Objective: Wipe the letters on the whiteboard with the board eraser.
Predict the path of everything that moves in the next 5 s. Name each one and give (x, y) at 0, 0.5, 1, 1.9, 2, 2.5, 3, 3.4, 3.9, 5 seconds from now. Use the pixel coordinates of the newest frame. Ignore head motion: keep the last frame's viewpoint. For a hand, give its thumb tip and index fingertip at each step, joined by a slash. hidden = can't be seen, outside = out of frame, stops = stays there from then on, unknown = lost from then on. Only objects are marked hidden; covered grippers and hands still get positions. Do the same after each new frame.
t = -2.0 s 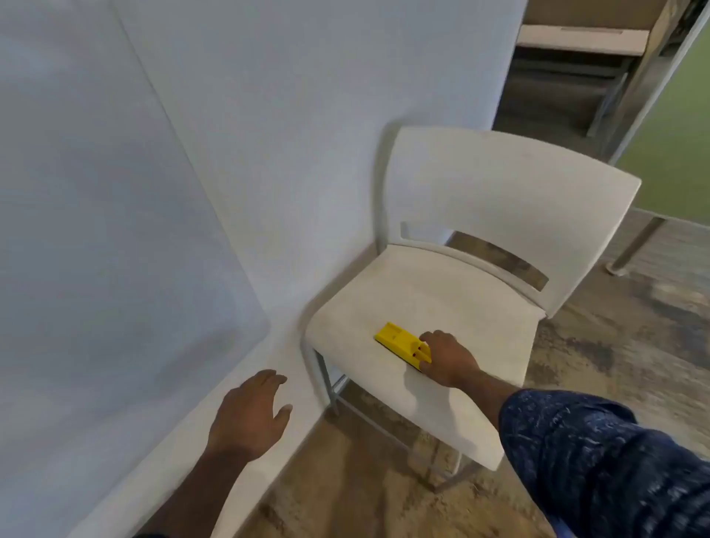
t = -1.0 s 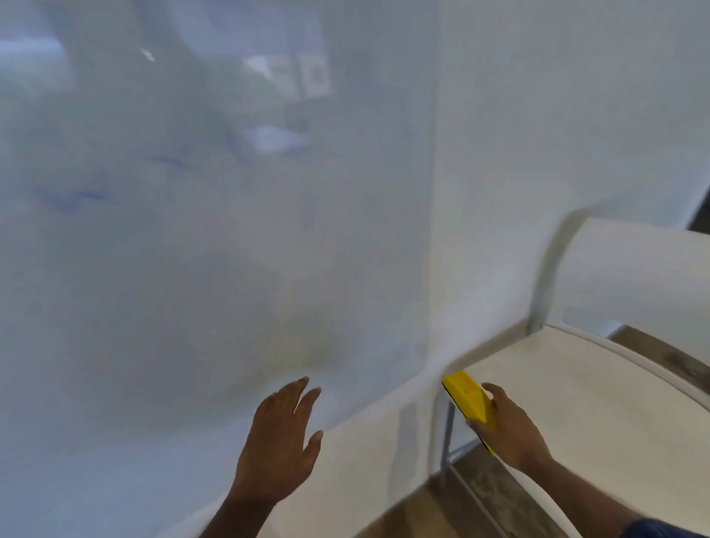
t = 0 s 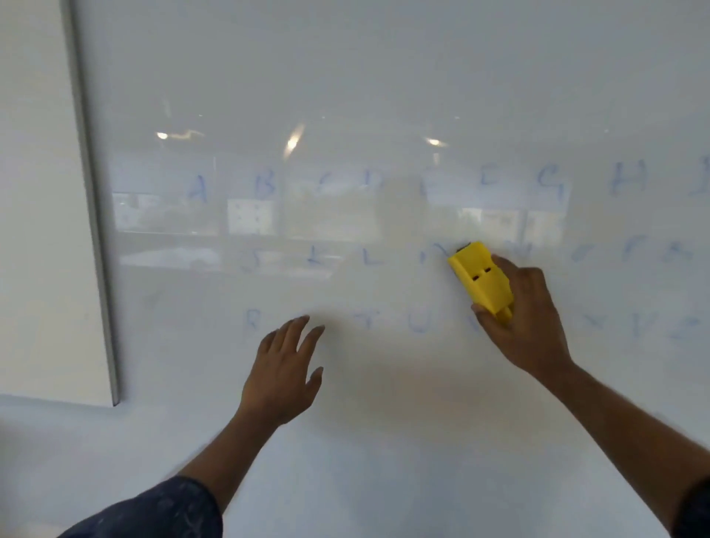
yellow board eraser: (485, 281) (373, 149) (318, 152) (256, 196) (255, 166) (234, 162) (215, 165) (238, 197) (255, 221) (259, 290)
left hand: (318, 372)/(316, 330) (215, 275)/(207, 247) (195, 260)/(192, 233) (209, 262)/(188, 227) (209, 262)/(189, 228) (207, 270)/(188, 236) (203, 271)/(168, 239) (198, 276)/(167, 242) stops
right hand: (477, 311)/(498, 261) (364, 179)/(375, 139) (314, 177)/(313, 139) (264, 217)/(245, 185) (260, 191)/(245, 154) (240, 185)/(221, 151) (224, 186)/(205, 154) (246, 216)/(226, 186) (264, 240)/(244, 211) (267, 312)/(246, 287)

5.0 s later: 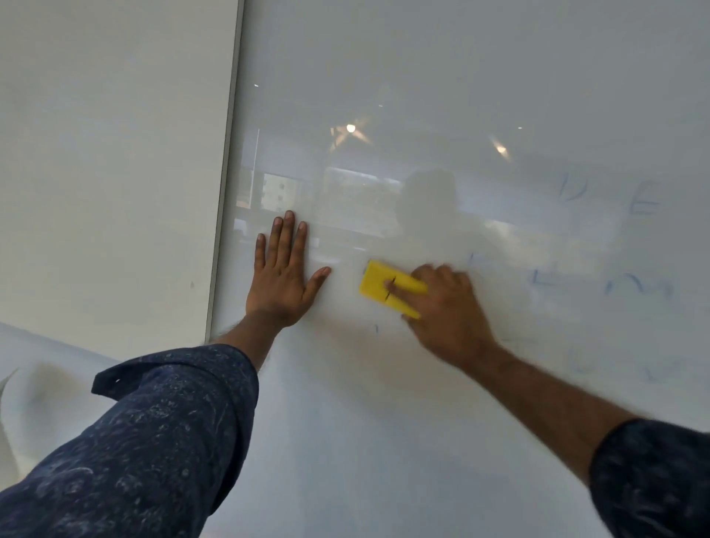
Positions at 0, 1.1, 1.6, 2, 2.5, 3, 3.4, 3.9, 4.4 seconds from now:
yellow board eraser: (396, 291) (460, 305) (477, 317) (450, 362) (482, 338) (524, 302) (594, 242) (573, 201) (545, 278)
left hand: (323, 267)/(297, 223) (360, 267)/(349, 220) (412, 251)/(406, 204) (410, 252)/(403, 206) (408, 255)/(400, 209) (429, 275)/(416, 230) (475, 245)/(475, 202) (467, 262)/(464, 215) (467, 262)/(464, 214)
right hand: (405, 318)/(388, 285) (483, 320)/(455, 293) (496, 337)/(476, 304) (466, 380)/(445, 354) (493, 359)/(477, 326) (533, 333)/(522, 293) (598, 274)/(593, 231) (577, 234)/(573, 187) (556, 304)/(544, 266)

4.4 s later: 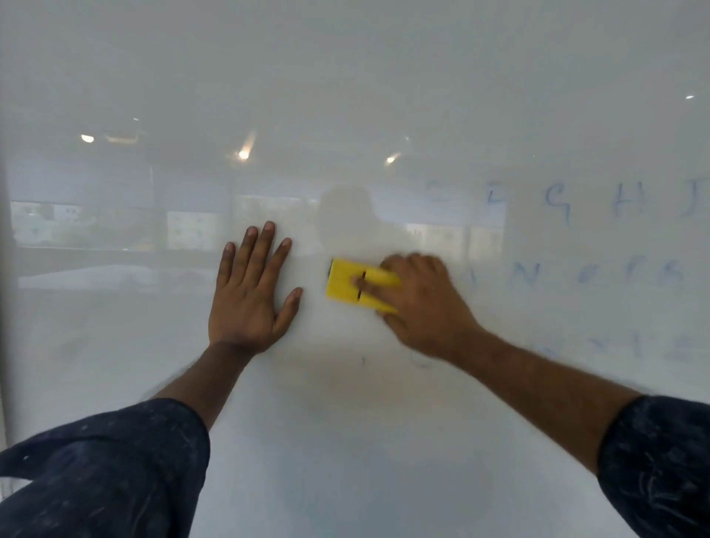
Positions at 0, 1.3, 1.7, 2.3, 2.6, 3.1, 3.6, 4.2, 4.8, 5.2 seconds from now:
yellow board eraser: (364, 285) (443, 249) (463, 253) (450, 201) (462, 183) (454, 257) (453, 309) (470, 296) (539, 246) (523, 216)
left hand: (295, 282)/(281, 234) (294, 287)/(279, 239) (299, 288)/(281, 239) (373, 254)/(360, 205) (372, 255)/(358, 207) (373, 256)/(357, 211) (372, 257)/(356, 210) (372, 259)/(357, 212) (403, 264)/(391, 214) (455, 247)/(441, 195)
right hand: (380, 307)/(359, 274) (451, 281)/(440, 239) (480, 279)/(461, 243) (455, 236)/(446, 192) (472, 209)/(460, 168) (465, 285)/(452, 249) (469, 325)/(447, 301) (484, 323)/(466, 289) (557, 270)/(539, 238) (534, 246)/(521, 208)

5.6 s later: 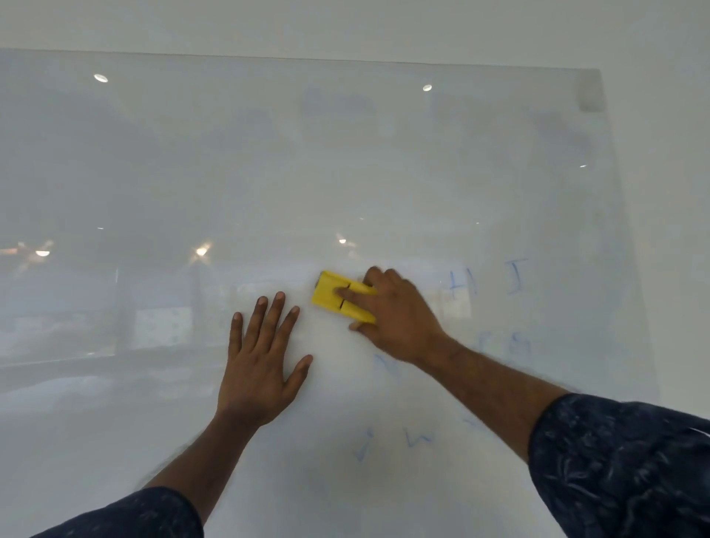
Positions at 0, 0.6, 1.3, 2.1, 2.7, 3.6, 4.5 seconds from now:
yellow board eraser: (346, 297) (380, 313) (428, 325) (393, 448) (409, 423) (387, 486) (465, 393)
left hand: (304, 354)/(292, 305) (311, 353)/(294, 308) (307, 354)/(303, 309) (309, 368)/(301, 317) (315, 374)/(303, 320) (337, 373)/(324, 328) (377, 379)/(365, 334)
right hand: (351, 326)/(340, 287) (390, 337)/(374, 308) (424, 349)/(429, 316) (388, 479)/(393, 436) (407, 455)/(411, 414) (399, 526)/(386, 481) (466, 425)/(465, 389)

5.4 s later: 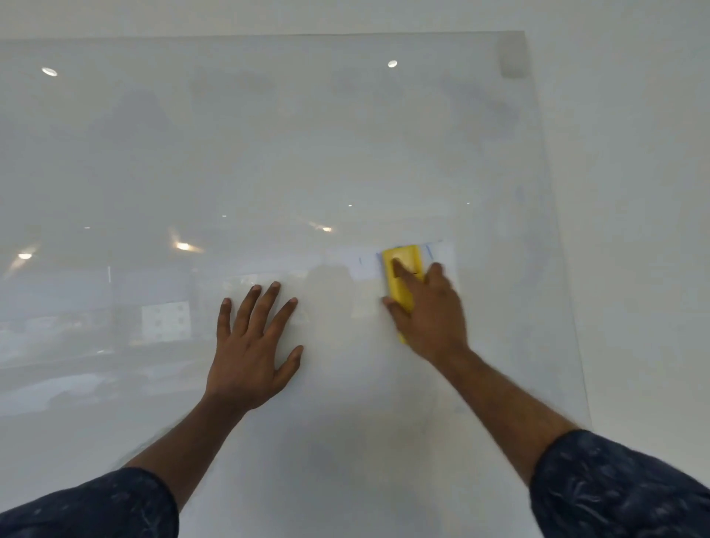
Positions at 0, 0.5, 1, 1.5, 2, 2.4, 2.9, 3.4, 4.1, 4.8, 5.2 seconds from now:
yellow board eraser: (405, 280) (372, 272) (396, 286) (423, 291) (416, 345) (401, 357) (414, 385) (440, 369) (370, 398) (329, 452) (463, 456)
left hand: (297, 342)/(288, 297) (294, 345)/(288, 299) (295, 334)/(291, 291) (300, 336)/(291, 290) (304, 346)/(294, 298) (314, 357)/(305, 309) (311, 368)/(305, 322) (307, 375)/(302, 328) (286, 376)/(284, 330) (257, 392)/(249, 343) (288, 446)/(283, 395)
right hand: (386, 299)/(398, 263) (357, 294)/(360, 255) (397, 313)/(385, 275) (427, 318)/(414, 279) (420, 372)/(401, 336) (402, 387)/(394, 344) (413, 417)/(406, 374) (431, 399)/(429, 358) (372, 429)/(355, 388) (321, 490)/(312, 442) (447, 484)/(453, 440)

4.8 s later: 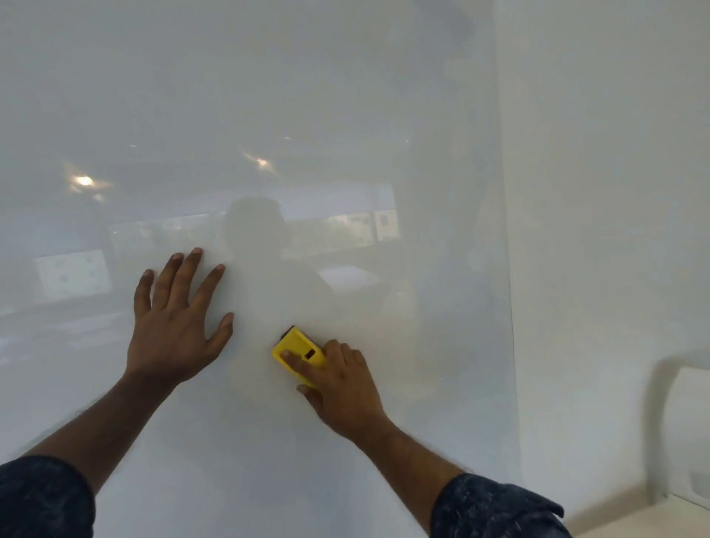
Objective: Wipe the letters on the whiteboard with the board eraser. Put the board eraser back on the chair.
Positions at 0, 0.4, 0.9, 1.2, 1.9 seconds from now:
yellow board eraser: (303, 357) (417, 348) (490, 455) outside outside
left hand: (227, 311)/(211, 265) (264, 356)/(253, 313) (401, 477)/(390, 435) (472, 537)/(451, 492) outside/(508, 523)
right hand: (298, 389)/(287, 350) (405, 370)/(409, 337) (485, 477)/(497, 426) outside outside

